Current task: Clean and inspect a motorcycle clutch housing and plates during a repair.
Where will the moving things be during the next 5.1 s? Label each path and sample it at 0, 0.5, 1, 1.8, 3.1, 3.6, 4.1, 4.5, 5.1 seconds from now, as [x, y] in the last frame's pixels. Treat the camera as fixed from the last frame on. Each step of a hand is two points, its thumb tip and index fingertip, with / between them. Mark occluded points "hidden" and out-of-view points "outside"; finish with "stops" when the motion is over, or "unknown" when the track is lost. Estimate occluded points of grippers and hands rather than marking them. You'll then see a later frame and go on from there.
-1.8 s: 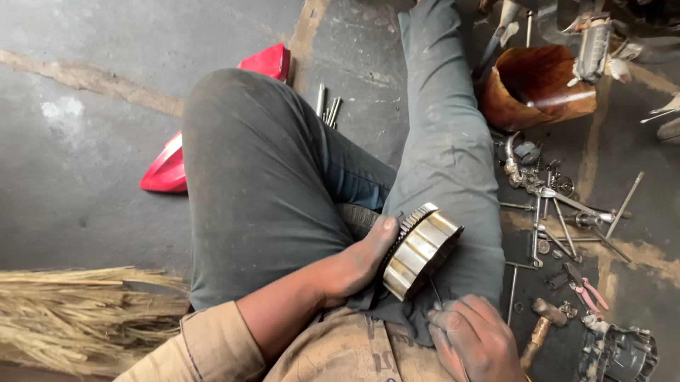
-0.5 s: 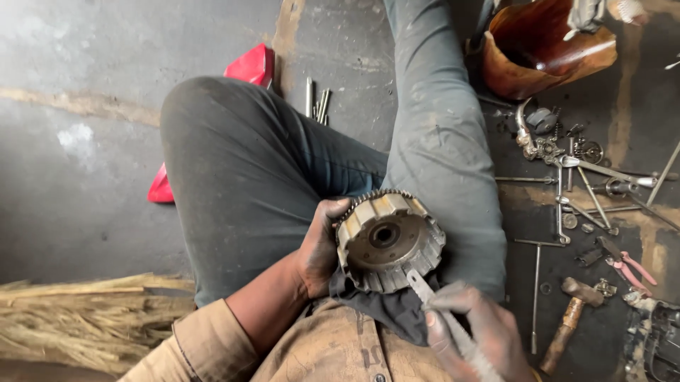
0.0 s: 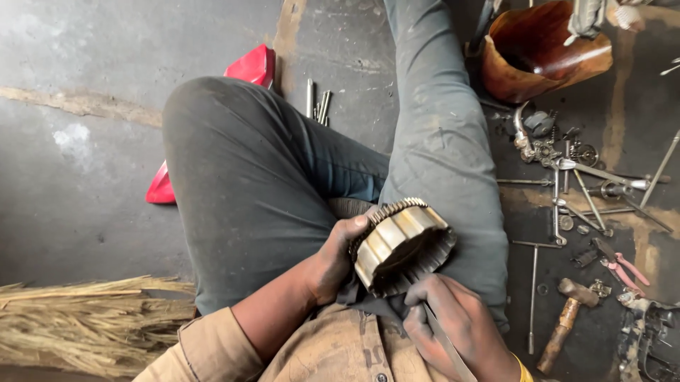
metal clutch housing with gear ring: [404, 247] [394, 248] [382, 253] [393, 242] [381, 236] [383, 244] [386, 248] [389, 252] [372, 215]
flat hacksaw blade piece: [446, 342] [444, 321] [445, 335] [417, 334] [457, 287] [444, 247] [450, 250] [447, 257] hidden
left hand: [365, 214]/[409, 230] [354, 207]/[400, 224] [336, 222]/[393, 225] [363, 214]/[391, 216] [340, 196]/[379, 205] [351, 204]/[383, 206] [354, 205]/[382, 208] [361, 214]/[386, 214] [334, 205]/[352, 202]
right hand: [416, 306]/[418, 300] [409, 313]/[408, 297] [411, 314]/[418, 320] [389, 307]/[400, 297] [422, 260]/[432, 250] [403, 232]/[408, 232] [414, 228]/[419, 236] [411, 234]/[406, 233] [390, 207]/[387, 201]

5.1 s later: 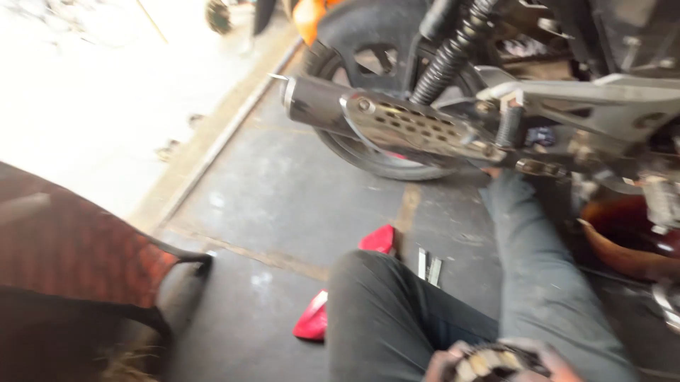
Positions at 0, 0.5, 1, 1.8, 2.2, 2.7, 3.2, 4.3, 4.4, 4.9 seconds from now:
metal clutch housing with gear ring: [495, 364] outside outside [532, 380] [524, 375] [522, 371] [524, 379] [519, 372] stops
left hand: [452, 344]/[472, 344] [472, 339]/[492, 345] [485, 335]/[489, 350] [491, 350]/[513, 357] [483, 339]/[505, 349] [484, 335]/[501, 344] [491, 365]/[505, 349] [485, 348]/[492, 346] stops
right hand: [517, 359]/[511, 350] [590, 372]/[591, 363] outside outside outside outside outside outside stops

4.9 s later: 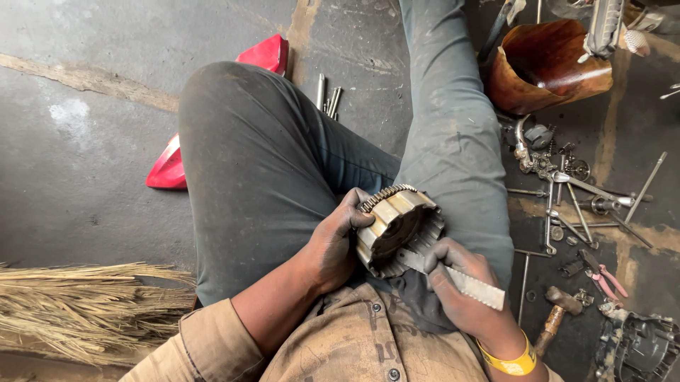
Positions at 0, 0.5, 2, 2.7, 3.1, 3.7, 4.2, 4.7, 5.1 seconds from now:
flat hacksaw blade piece: [452, 278] [450, 282] [451, 315] [438, 293] [441, 308] [440, 307] [429, 294] [433, 289] [425, 306]
left hand: [369, 212]/[373, 208] [369, 214]/[375, 205] [372, 210]/[378, 206] [356, 182]/[376, 204] [356, 183]/[368, 204] [362, 187]/[385, 201] [362, 191]/[370, 198] [364, 192]/[369, 200] [362, 195]/[365, 204]
right hand: [429, 269]/[430, 269] [430, 267]/[430, 266] [429, 300]/[431, 297] [412, 277]/[422, 276] [419, 295]/[424, 302] [420, 295]/[421, 293] [416, 293]/[410, 279] [411, 287]/[410, 276] [404, 285]/[413, 281]

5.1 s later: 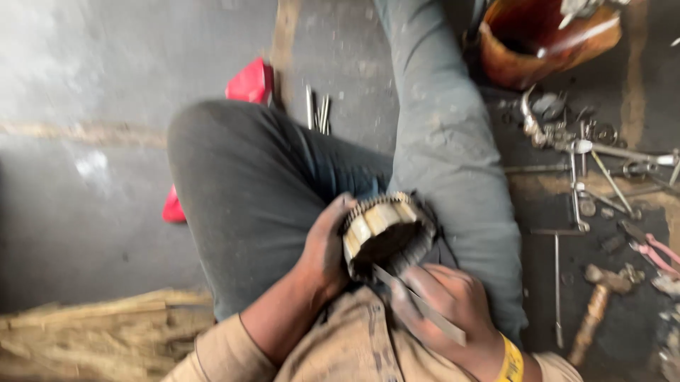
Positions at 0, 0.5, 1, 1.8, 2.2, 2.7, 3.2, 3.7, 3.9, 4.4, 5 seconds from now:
flat hacksaw blade piece: [420, 303] [409, 322] [416, 284] [409, 294] [408, 290] [428, 272] [477, 267] [453, 263] [459, 255] [452, 231] [448, 234]
left hand: [348, 203]/[351, 211] [354, 208]/[371, 212] [347, 197]/[364, 208] [346, 193]/[363, 199] [342, 192]/[376, 203] [339, 192]/[369, 197] [358, 235]/[373, 181] [358, 229]/[371, 182] [352, 220]/[368, 182] stops
right hand: [397, 285]/[406, 280] [394, 309]/[402, 283] [386, 277]/[387, 267] [381, 281]/[384, 275] [389, 285]/[389, 265] [403, 256]/[406, 253] [454, 240]/[454, 230] [426, 240]/[425, 231] [434, 230]/[436, 219] [428, 240]/[436, 228] [441, 238]/[432, 224]

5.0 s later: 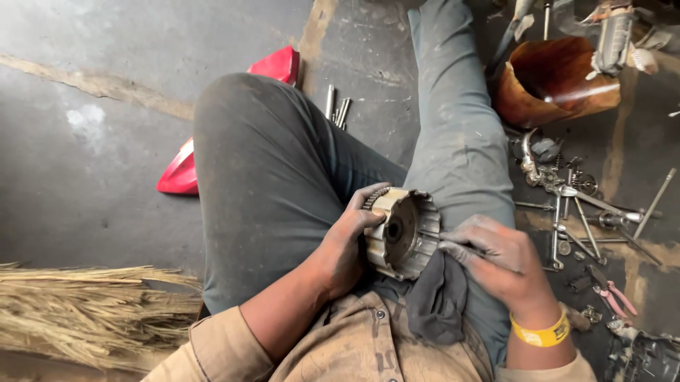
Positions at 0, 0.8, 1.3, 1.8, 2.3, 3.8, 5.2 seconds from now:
metal clutch housing with gear ring: [402, 232] [403, 230] [403, 228] [406, 221] [406, 222] [410, 219] [406, 215]
flat hacksaw blade piece: [467, 246] [478, 246] [469, 240] [469, 219] [466, 217] [470, 206] [468, 206]
left hand: [377, 213]/[390, 185] [383, 209]/[392, 187] [383, 204]/[394, 184] [374, 187]/[391, 189] [377, 186]/[392, 190] [379, 186]/[394, 188] [372, 176]/[396, 187]
right hand: [459, 249]/[453, 234] [455, 222]/[474, 238] [445, 216]/[463, 229] [448, 196]/[463, 211] [443, 194]/[459, 210] [446, 188]/[458, 201] [439, 192]/[453, 199]

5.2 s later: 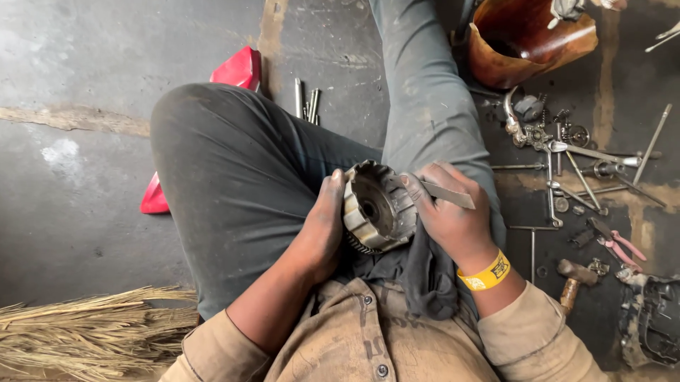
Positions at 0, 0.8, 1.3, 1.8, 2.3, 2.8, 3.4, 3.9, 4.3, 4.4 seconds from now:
flat hacksaw blade piece: [436, 190] [436, 189] [445, 188] [443, 186] [445, 189] [440, 203] [435, 192] [434, 199] [439, 193] [438, 184]
left hand: [338, 174]/[367, 180] [339, 176]/[367, 181] [340, 174]/[365, 181] [347, 176]/[375, 175] [344, 179]/[371, 178] [342, 179]/[373, 179] [341, 178]/[379, 187] stops
right hand: [404, 180]/[420, 185] [406, 179]/[418, 180] [410, 176]/[425, 182] [413, 176]/[423, 179] [412, 183]/[421, 186] [413, 188]/[423, 185] [411, 193]/[419, 185] [409, 194]/[414, 190] [410, 183]/[424, 184] [413, 178]/[425, 183]

